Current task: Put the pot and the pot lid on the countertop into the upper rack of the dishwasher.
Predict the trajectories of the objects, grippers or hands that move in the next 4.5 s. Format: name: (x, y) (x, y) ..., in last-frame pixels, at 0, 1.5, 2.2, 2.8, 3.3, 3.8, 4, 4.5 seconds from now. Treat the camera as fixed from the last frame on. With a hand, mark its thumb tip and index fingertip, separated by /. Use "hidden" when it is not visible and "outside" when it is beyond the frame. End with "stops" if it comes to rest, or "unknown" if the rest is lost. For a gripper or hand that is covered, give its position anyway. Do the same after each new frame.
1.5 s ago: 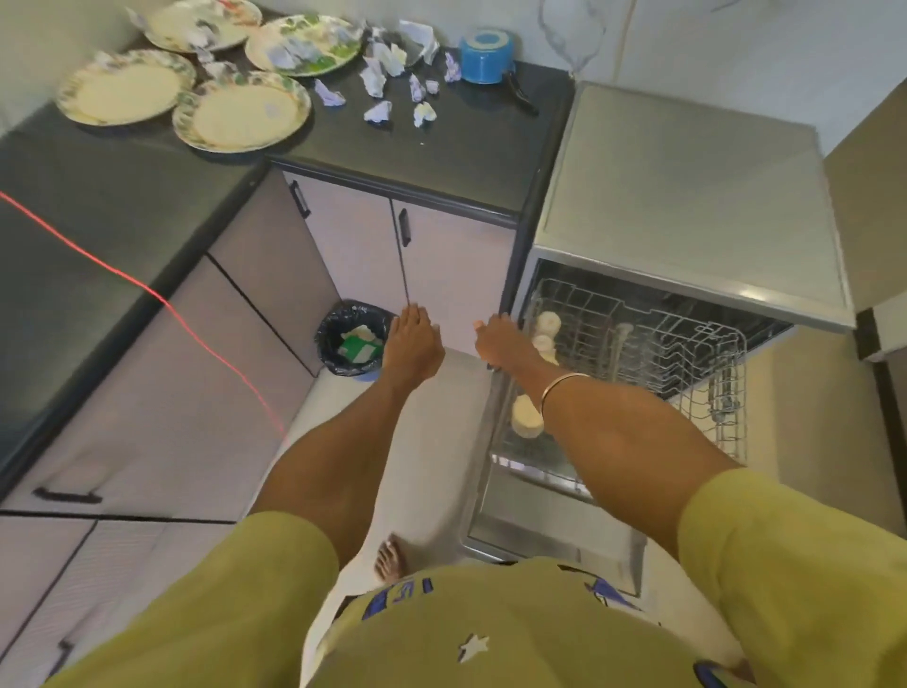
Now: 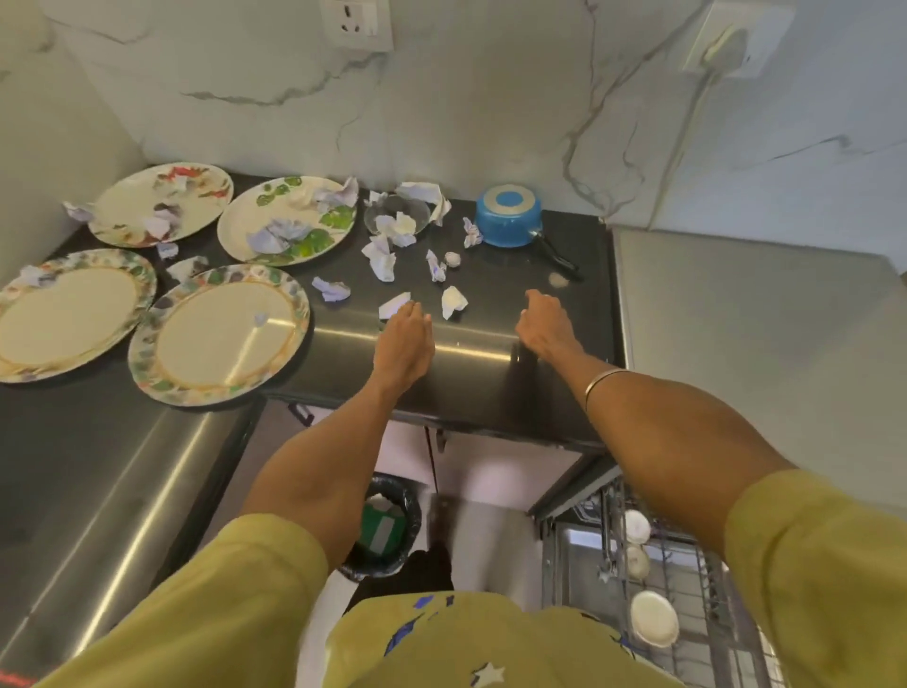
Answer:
blue saucepan with black handle: (509, 216) (508, 216) (508, 186) (568, 235) (600, 317) (662, 503) (702, 595) outside
glass pot lid with black knob: (397, 216) (403, 214) (402, 169) (449, 235) (494, 338) (503, 466) (530, 537) outside
left hand: (423, 315)/(420, 315) (411, 215)/(403, 199) (409, 180)/(397, 160) (455, 239)/(444, 218) (499, 343)/(495, 319) (508, 479)/(511, 448) (535, 558)/(544, 520) outside/(671, 685)
right hand: (531, 313)/(530, 299) (529, 244)/(544, 238) (524, 216)/(539, 214) (585, 274)/(603, 275) (612, 365)/(634, 366) (672, 574)/(700, 583) (699, 669)/(727, 685) outside

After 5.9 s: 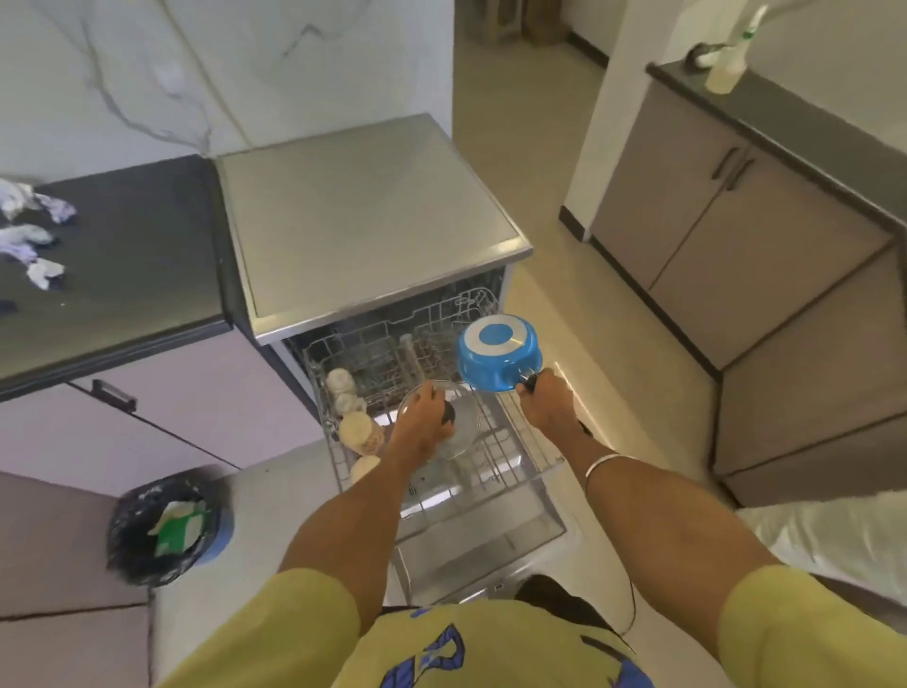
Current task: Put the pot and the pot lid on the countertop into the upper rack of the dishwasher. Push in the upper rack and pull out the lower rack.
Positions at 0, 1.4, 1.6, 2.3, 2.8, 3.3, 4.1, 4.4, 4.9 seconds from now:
blue saucepan with black handle: (499, 352) (453, 339) stops
glass pot lid with black knob: (441, 417) (481, 443) (482, 443) (484, 431) stops
left hand: (450, 430)/(443, 401) (510, 458)/(496, 435) (508, 456)/(493, 432) (486, 417)/(468, 403) (432, 428)/(420, 432) (273, 541)/(273, 540) outside outside outside
right hand: (519, 385)/(538, 388) (474, 370)/(479, 368) (475, 378)/(479, 375) (492, 368)/(494, 357) (475, 374)/(482, 374) (341, 464)/(346, 457) (76, 512)/(83, 492) outside/(3, 438) (46, 434)/(76, 424)

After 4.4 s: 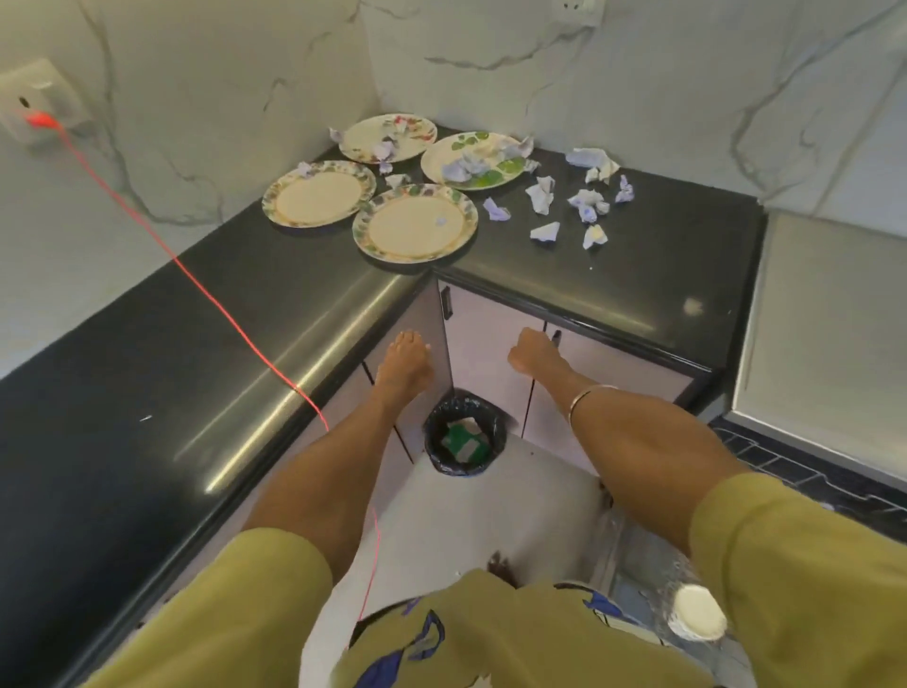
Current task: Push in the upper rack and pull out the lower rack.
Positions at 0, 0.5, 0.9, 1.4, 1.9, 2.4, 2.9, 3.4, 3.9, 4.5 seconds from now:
upper dishwasher wire rack: (787, 496) (787, 496) (787, 496) (787, 496) (787, 496) (787, 496) (787, 496) (787, 496) (787, 496) outside
left hand: (419, 351)/(411, 350) (504, 351)/(501, 350) (594, 451)/(593, 445) (701, 580)/(700, 561) outside/(748, 660) outside outside outside outside outside
right hand: (522, 353)/(526, 349) (552, 369)/(560, 371) (647, 516)/(661, 507) (750, 662)/(773, 647) outside outside outside outside outside outside

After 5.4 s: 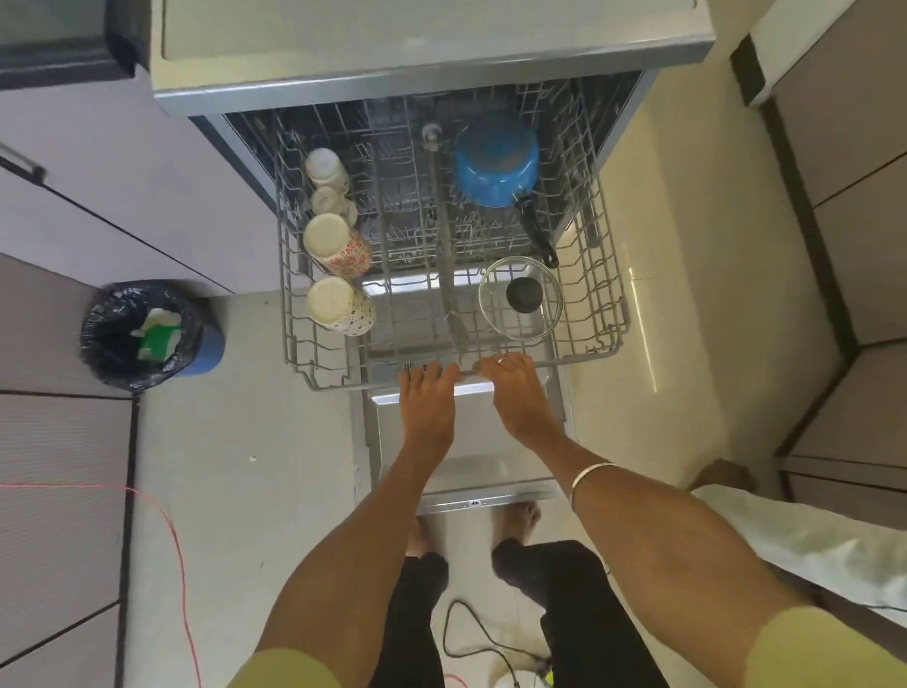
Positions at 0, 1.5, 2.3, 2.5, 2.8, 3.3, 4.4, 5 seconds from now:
upper dishwasher wire rack: (451, 241) (425, 125) (425, 139) stops
lower dishwasher wire rack: hidden (439, 237) (439, 237) (439, 237) (439, 237) (437, 221) (446, 271) (452, 329)
left hand: (440, 404)/(453, 381) (427, 187)/(410, 156) (427, 169)/(411, 132) (431, 168)/(414, 132) (430, 200)/(423, 171) (422, 236)/(428, 240) (428, 340)/(434, 338) (435, 433)/(443, 430)
right hand: (489, 379)/(480, 365) (453, 178)/(455, 145) (452, 162)/(457, 125) (454, 161)/(459, 122) (463, 207)/(453, 181) (465, 238)/(457, 227) (475, 329)/(475, 340) (490, 419)/(483, 428)

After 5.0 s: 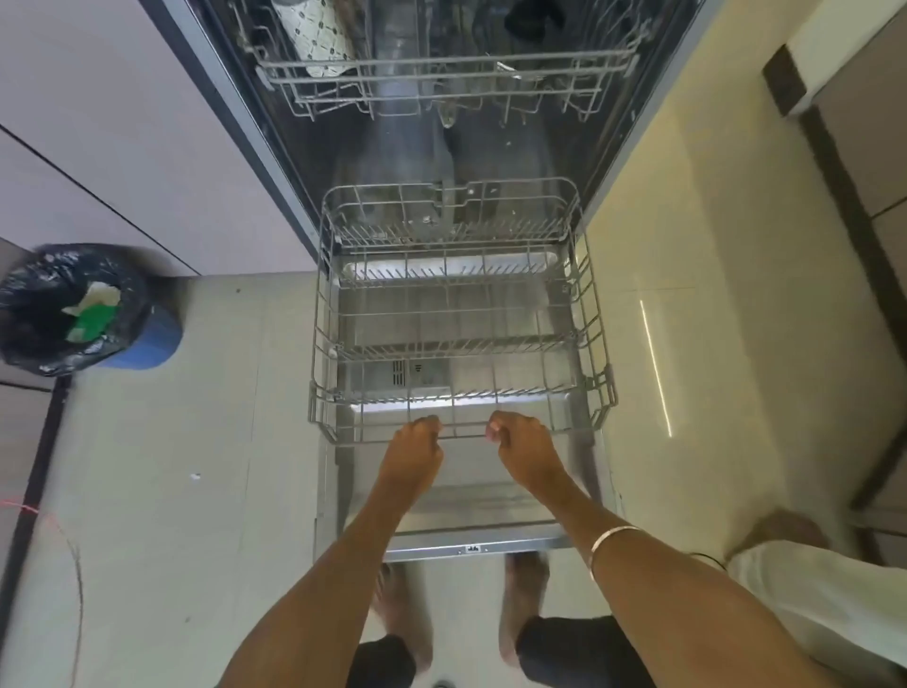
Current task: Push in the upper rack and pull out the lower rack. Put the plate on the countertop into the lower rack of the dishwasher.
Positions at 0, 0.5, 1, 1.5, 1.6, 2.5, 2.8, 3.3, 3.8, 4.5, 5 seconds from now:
lower dishwasher wire rack: (456, 312) (461, 339) (447, 323) (447, 323) (447, 323) (447, 323) (447, 323) (447, 323) (447, 323) hidden hidden
left hand: (425, 444)/(437, 441) (428, 486)/(437, 465) (387, 558)/(388, 529) (408, 647)/(405, 603) (398, 654)/(395, 615) outside outside outside outside outside outside
right hand: (501, 428)/(492, 441) (513, 477)/(500, 457) (528, 539)/(521, 529) (571, 626)/(562, 589) (557, 595)/(551, 554) (73, 575)/(156, 525) outside outside outside outside outside

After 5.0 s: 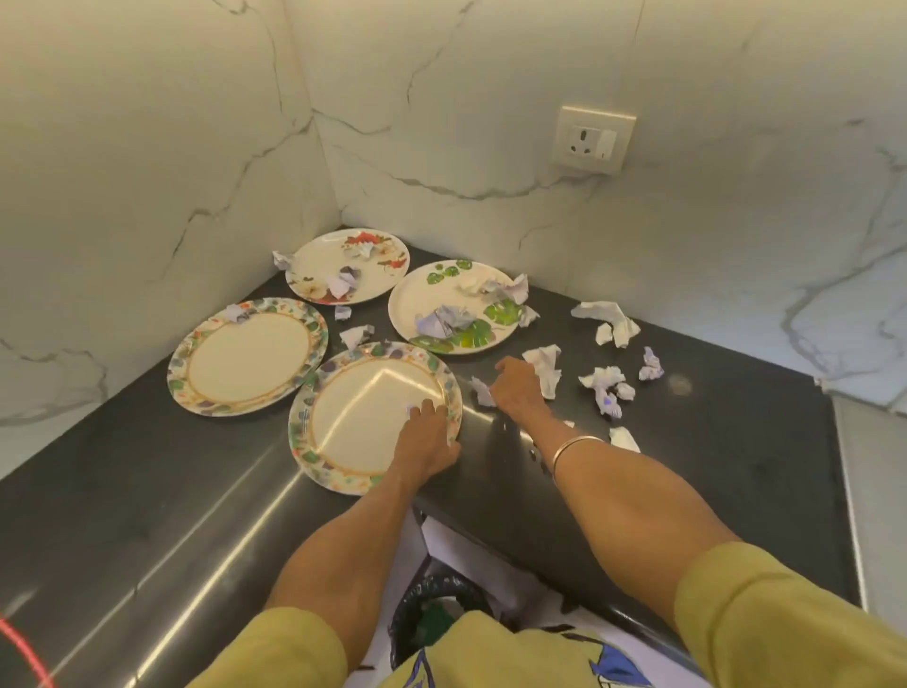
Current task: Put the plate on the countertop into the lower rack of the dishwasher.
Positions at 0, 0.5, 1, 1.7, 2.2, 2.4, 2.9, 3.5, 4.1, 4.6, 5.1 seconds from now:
plate with patterned rim and orange ring: (371, 416) (373, 421) (375, 421) (365, 392) (360, 324) (382, 314) (388, 309) (385, 265) (503, 320) (652, 478) outside
white plate with green leaf print: (455, 305) (455, 305) (456, 306) (481, 292) (488, 283) (490, 278) (468, 279) (502, 271) (604, 365) (825, 582) outside
left hand: (456, 444)/(439, 410) (460, 407)/(446, 394) (469, 427)/(457, 423) (443, 358)/(433, 344) (406, 287)/(393, 269) (397, 272)/(380, 252) (382, 256)/(355, 243) (384, 258)/(361, 243) (502, 330)/(486, 301) (676, 488)/(646, 436) outside
right hand: (499, 382)/(501, 369) (491, 350)/(493, 354) (486, 340)/(498, 350) (508, 298)/(535, 294) (521, 250)/(529, 249) (514, 239)/(522, 232) (475, 257)/(474, 229) (510, 266)/(519, 238) (610, 357)/(636, 329) (875, 597)/outside outside

